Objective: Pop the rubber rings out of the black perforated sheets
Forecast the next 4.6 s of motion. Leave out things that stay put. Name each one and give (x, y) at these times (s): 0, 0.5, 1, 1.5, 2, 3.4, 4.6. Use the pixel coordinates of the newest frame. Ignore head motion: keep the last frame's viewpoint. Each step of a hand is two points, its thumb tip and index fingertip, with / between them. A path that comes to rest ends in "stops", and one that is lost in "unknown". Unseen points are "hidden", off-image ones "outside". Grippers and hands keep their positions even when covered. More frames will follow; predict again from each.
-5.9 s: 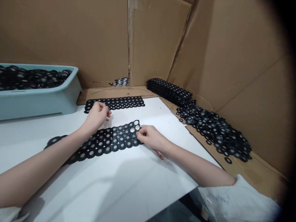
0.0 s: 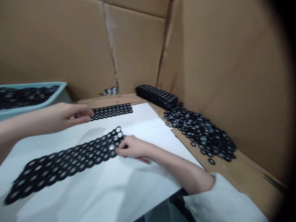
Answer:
black perforated rubber sheet: (72, 160) (77, 160) (76, 158) (75, 149) (77, 147) (77, 152) (83, 148)
red tweezers: (142, 159) (131, 161) (131, 163) (131, 160) (132, 160) hidden (69, 170)
black rubber ring: hidden hidden hidden (2, 157) (12, 154) (28, 157) (29, 157)
left hand: (88, 122)/(90, 117) (38, 176)/(45, 162) (34, 179)/(34, 168) (13, 158)/(18, 148) (14, 157)/(23, 146) (23, 158)/(28, 159) (27, 158)/(31, 163)
right hand: (119, 152)/(128, 156) (115, 151)/(123, 159) (115, 149)/(124, 157) (118, 145)/(124, 153) (119, 142)/(124, 150) unknown

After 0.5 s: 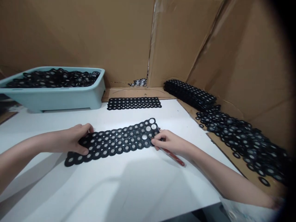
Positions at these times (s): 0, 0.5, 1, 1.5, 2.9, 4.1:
black perforated rubber sheet: (118, 141) (117, 139) (117, 130) (119, 129) (119, 134) (124, 131)
red tweezers: (171, 155) (169, 157) (167, 154) (168, 153) hidden (112, 148)
black rubber ring: hidden hidden (68, 125) (74, 123) (83, 129) (84, 129)
left hand: (87, 147)/(90, 136) (85, 148)/(83, 139) (76, 127)/(77, 120) (76, 126)/(79, 119) (80, 129)/(82, 130) (83, 130)/(84, 135)
right hand: (154, 141)/(161, 151) (152, 139)/(159, 149) (153, 135)/(157, 145) (154, 133)/(157, 142) unknown

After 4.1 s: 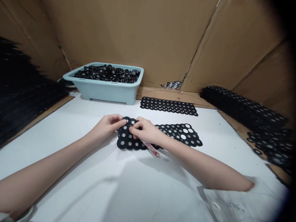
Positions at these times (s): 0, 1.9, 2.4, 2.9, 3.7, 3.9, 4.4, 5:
black perforated rubber sheet: (163, 132) (161, 131) (159, 130) (156, 143) (149, 133) (149, 132) (147, 130) (146, 129)
red tweezers: (149, 146) (152, 147) (151, 148) (154, 140) (188, 134) (192, 143) (186, 141) (186, 142)
right hand: (132, 129)/(136, 138) (131, 130)/(140, 138) (129, 131)/(138, 139) (138, 124)/(142, 133) (171, 124)/(177, 134) (177, 127)/(179, 139) (178, 123)/(175, 133) (178, 124)/(175, 134)

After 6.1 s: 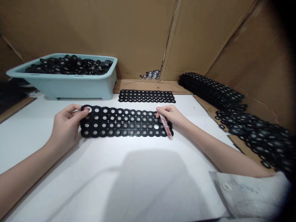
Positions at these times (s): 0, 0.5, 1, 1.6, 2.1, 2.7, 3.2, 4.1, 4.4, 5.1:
black perforated rubber sheet: (126, 123) (123, 120) (122, 119) (122, 119) (126, 116) (127, 118) (125, 118) (135, 122) (134, 123) (128, 124)
red tweezers: (165, 124) (168, 115) (170, 112) (171, 111) (174, 109) (171, 110) (170, 113) (170, 103) (163, 107) (132, 86)
left hand: (91, 111)/(87, 112) (89, 110)/(85, 109) (88, 109)/(82, 107) (87, 109)/(81, 107) (85, 109)/(80, 107) (85, 109)/(85, 109) (84, 109)/(85, 111) (94, 116)/(98, 113) (98, 120)/(101, 115) (97, 122)/(99, 119)
right hand: (157, 108)/(157, 118) (167, 98)/(164, 108) (174, 94)/(167, 103) (177, 95)/(168, 104) (179, 96)/(171, 103) (174, 99)/(169, 106) (172, 106)/(166, 114) (169, 109)/(165, 110) (164, 113)/(163, 108) (123, 93)/(122, 100)

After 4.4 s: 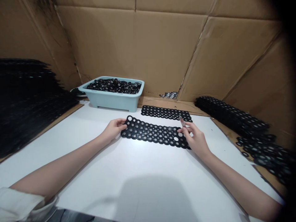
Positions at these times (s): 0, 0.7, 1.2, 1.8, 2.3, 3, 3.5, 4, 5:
black perforated rubber sheet: (156, 133) (150, 134) (156, 133) (155, 134) (154, 132) stops
red tweezers: (183, 124) (162, 105) (142, 117) (142, 122) (138, 126) (140, 131) (142, 132) (140, 134) (143, 131)
left hand: (129, 127)/(130, 123) (127, 128)/(128, 126) (128, 126)/(124, 129) (127, 127)/(123, 130) (126, 126)/(121, 128) (124, 132)/(122, 127) (122, 133)/(119, 133) (122, 138)/(123, 130) (119, 136)/(123, 132)
right hand: (183, 129)/(182, 124) (155, 109)/(152, 114) (137, 115)/(137, 119) (133, 125)/(136, 124) (130, 125)/(132, 125) (131, 131)/(133, 130) (131, 132)/(134, 131) (130, 135)/(132, 134) (132, 134)/(135, 131)

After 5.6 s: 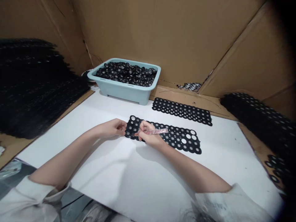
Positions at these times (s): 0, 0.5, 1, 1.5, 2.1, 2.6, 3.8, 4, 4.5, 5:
red tweezers: (153, 132) (155, 129) (153, 129) (151, 132) (151, 134) (153, 134) (151, 134) (154, 131) (156, 135) (157, 136)
right hand: (140, 133)/(143, 131) (142, 127)/(147, 127) (140, 128)/(146, 128) (138, 129)/(143, 129) (138, 131)/(144, 130) (139, 130)/(145, 131) (137, 132)/(142, 131) (141, 129)/(145, 129) (144, 134)/(147, 133) (145, 135)/(148, 134)

